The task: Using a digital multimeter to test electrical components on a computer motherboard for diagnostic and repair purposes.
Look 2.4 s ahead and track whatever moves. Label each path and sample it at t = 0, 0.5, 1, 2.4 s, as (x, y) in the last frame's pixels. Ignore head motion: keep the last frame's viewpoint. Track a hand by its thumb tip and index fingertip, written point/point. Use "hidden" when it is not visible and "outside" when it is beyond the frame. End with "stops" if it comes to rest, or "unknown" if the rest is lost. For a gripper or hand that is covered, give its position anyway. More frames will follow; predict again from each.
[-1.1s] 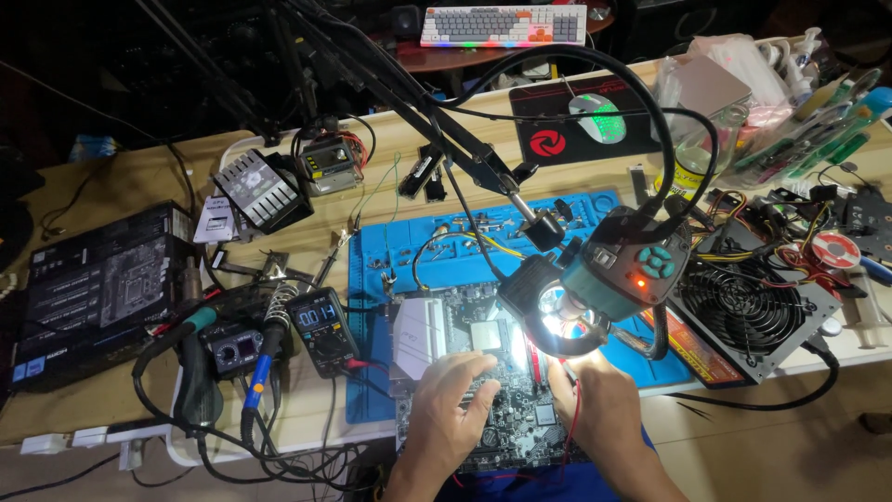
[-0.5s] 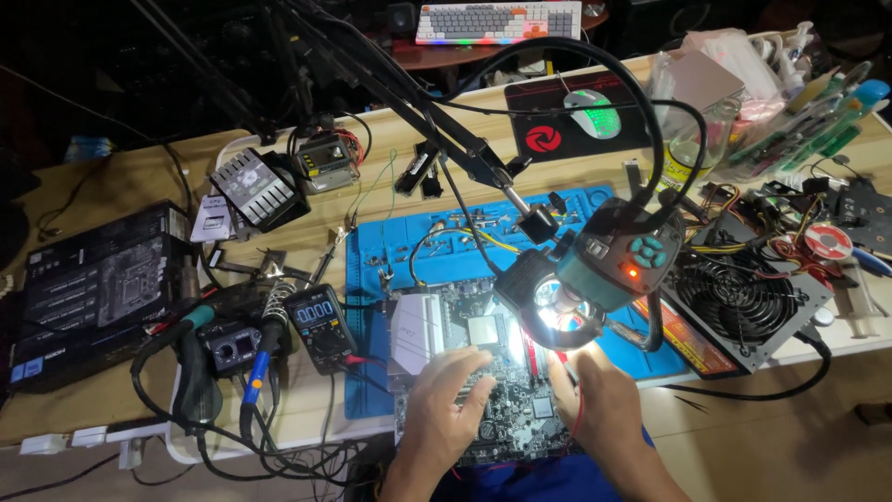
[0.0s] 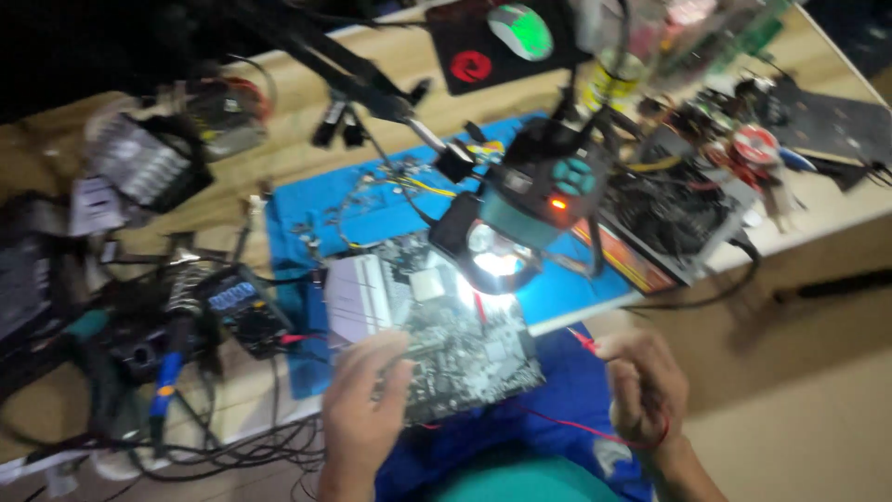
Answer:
red multimeter test probe: (591, 346) (702, 323) (697, 305) (698, 298)
left hand: (404, 360)/(406, 343) (379, 373)/(375, 354) (389, 367)/(383, 347) (462, 339)/(431, 288)
right hand: (621, 357)/(601, 358) (723, 284)/(703, 272) (728, 255)/(725, 268) (718, 255)/(727, 253)

